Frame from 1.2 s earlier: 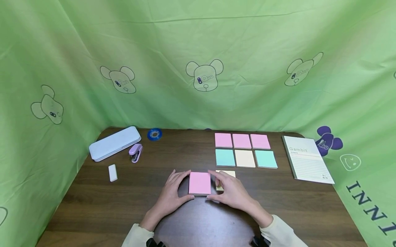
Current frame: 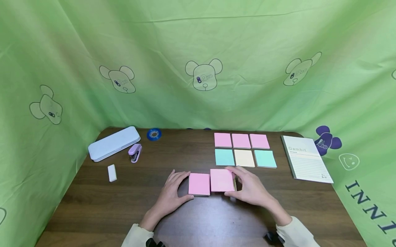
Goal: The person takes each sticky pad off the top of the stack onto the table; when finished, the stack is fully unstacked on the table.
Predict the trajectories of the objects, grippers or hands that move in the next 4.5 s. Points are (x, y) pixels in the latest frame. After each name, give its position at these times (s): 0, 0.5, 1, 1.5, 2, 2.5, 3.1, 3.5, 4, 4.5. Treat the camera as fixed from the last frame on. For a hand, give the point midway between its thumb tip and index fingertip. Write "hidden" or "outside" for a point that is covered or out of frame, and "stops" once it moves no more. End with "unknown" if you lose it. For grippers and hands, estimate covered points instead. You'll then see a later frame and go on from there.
pink sticky pad: (222, 180) (245, 179) stops
pink sticky pad: (199, 184) (199, 184) (199, 184) (199, 184) (199, 184) (199, 184) (199, 183) (208, 180) (248, 178) (269, 180)
right hand: (228, 182) (252, 182) (255, 181) (254, 182) (234, 185) (213, 188) (207, 188) (216, 184) (256, 181) (277, 183)

